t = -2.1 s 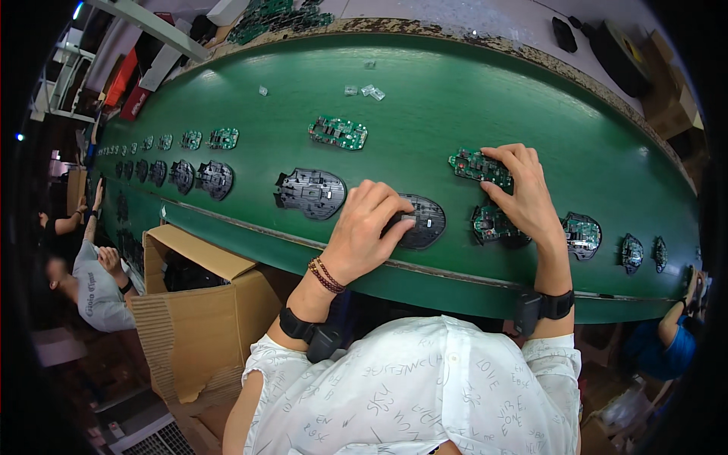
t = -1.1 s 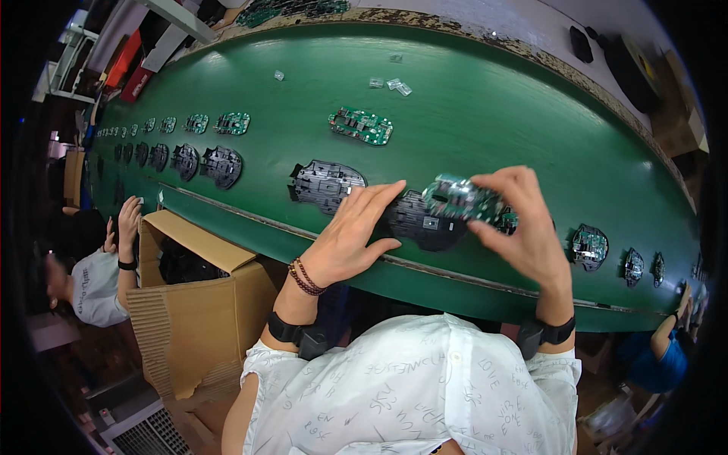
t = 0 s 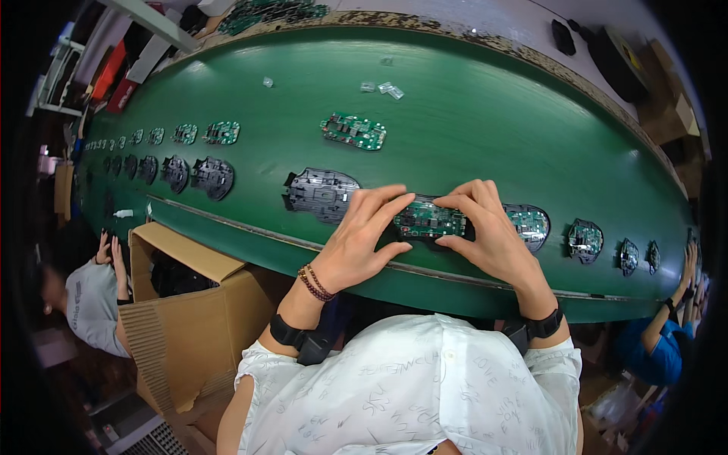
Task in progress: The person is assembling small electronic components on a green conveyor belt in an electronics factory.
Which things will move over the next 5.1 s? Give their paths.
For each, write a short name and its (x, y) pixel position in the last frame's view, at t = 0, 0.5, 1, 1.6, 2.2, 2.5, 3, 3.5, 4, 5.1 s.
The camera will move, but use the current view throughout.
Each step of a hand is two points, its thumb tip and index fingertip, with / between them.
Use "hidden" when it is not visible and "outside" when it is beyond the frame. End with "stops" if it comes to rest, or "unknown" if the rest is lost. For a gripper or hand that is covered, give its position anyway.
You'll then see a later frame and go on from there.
black mouse base shell: (432, 227) (445, 227) (445, 223) (445, 223) (446, 221) (446, 222) (446, 225) (444, 223) (446, 225) (440, 224)
left hand: (403, 246)/(413, 194) (434, 239)/(444, 201) (433, 236)/(445, 200) (434, 239)/(447, 201) (434, 238)/(446, 201) (433, 237)/(446, 201) (432, 238)/(445, 202) (431, 238)/(445, 201) (434, 237)/(444, 205) (421, 194)/(423, 174)
right hand: (444, 240)/(440, 199) (455, 243)/(453, 187) (452, 226)/(452, 189) (450, 225)/(453, 186) (448, 229)/(450, 186) (450, 225)/(451, 183) (457, 241)/(453, 187) (450, 224)/(449, 182) (451, 248)/(451, 188) (443, 237)/(470, 175)

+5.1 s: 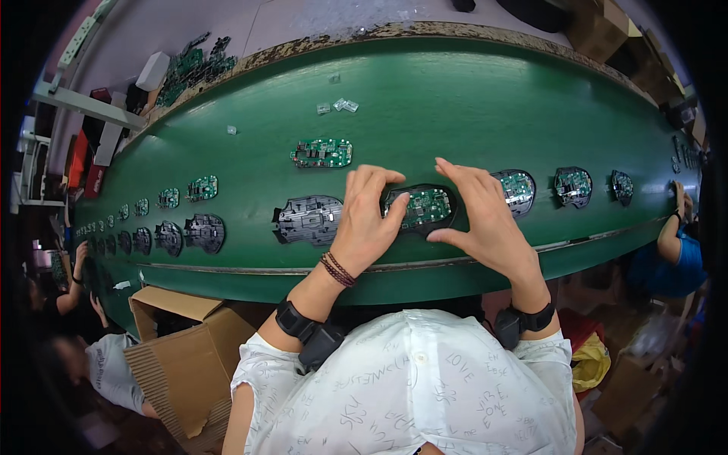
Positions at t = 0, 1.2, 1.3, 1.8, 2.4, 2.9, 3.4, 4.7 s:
green circuit board: (321, 154) (321, 154) (321, 154) (369, 139) (435, 139) (438, 138) (439, 139) (450, 138)
black mouse base shell: (309, 220) (309, 220) (309, 220) (309, 220) (309, 220) (309, 220) (343, 215) (331, 215)
small clear plastic lens: (334, 78) (334, 78) (334, 78) (343, 81) (333, 100) (315, 193) (342, 216) (349, 216)
bunch of clear plastic lenses: (339, 106) (188, 121) (187, 125) (180, 150) stops
left hand: (401, 193)/(398, 174) (208, 119)/(202, 116) (213, 107)/(211, 101) (345, 76)/(340, 73) (329, 97)/(324, 94) (308, 199)/(309, 193) (340, 220)/(340, 213) (330, 226)/(320, 193)
right hand: (435, 228)/(441, 161) (462, 196)/(476, 139) (438, 197)/(442, 144) (385, 149)/(368, 111) (441, 154)/(440, 117) (447, 156)/(447, 117) (454, 155)/(452, 117) (462, 154)/(468, 122)

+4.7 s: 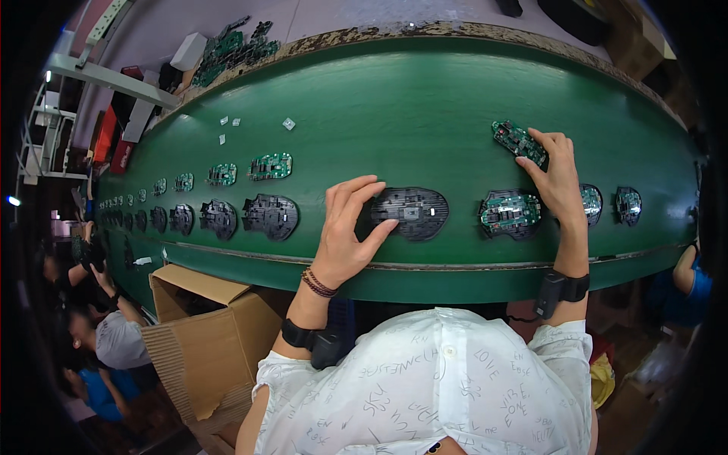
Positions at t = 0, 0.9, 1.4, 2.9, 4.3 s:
green circuit board: (519, 143) (402, 212) (405, 212) (417, 211) (410, 222)
left hand: (389, 222)/(383, 186) (393, 239)/(384, 183) (394, 240)/(387, 185) (419, 223)/(419, 190) (406, 209)/(400, 196)
right hand: (522, 159)/(530, 127) (431, 228)/(420, 189) (430, 229)/(420, 191) (432, 224)/(421, 174) (425, 217)/(429, 190)

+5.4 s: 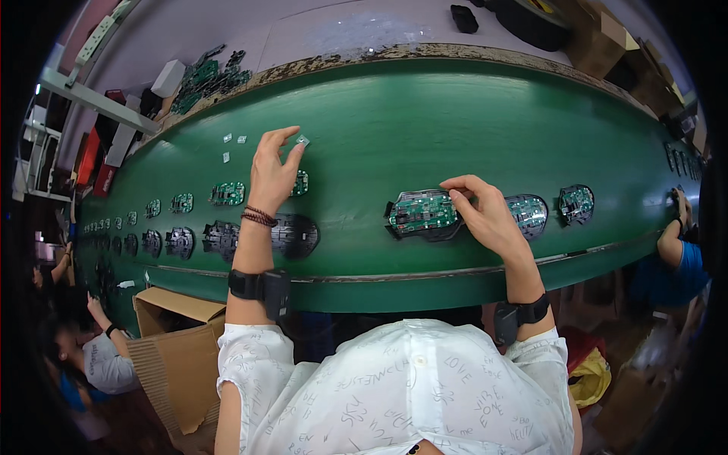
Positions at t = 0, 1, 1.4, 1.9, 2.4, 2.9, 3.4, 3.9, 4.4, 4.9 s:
green circuit board: (424, 213) hidden hidden (388, 234) (440, 210) (434, 206) (454, 194) stops
black mouse base shell: (427, 218) (399, 228) (394, 223) (389, 238) (442, 215) (433, 210) (455, 197) stops
green circuit board: (293, 184) (293, 184) (293, 184) (293, 184) (293, 184) (293, 184) (299, 180) (366, 165) (354, 177) (363, 181)
left hand: (299, 145)/(297, 127) (385, 251)/(395, 244) (376, 241)/(383, 232) (379, 222)/(373, 194) (310, 150)/(304, 137) (301, 133)/(300, 123) (316, 118)/(312, 116) (326, 136)/(321, 133) (299, 137)/(296, 136) (310, 237)/(308, 230)
right hand: (451, 191)/(444, 181) (439, 253)/(421, 238) (424, 244)/(417, 226) (422, 215)/(415, 200) (466, 192)/(464, 184) (430, 177)/(431, 158) (328, 185)/(311, 152) (400, 163)/(380, 134) (385, 185)/(375, 155) (391, 194)/(383, 165)

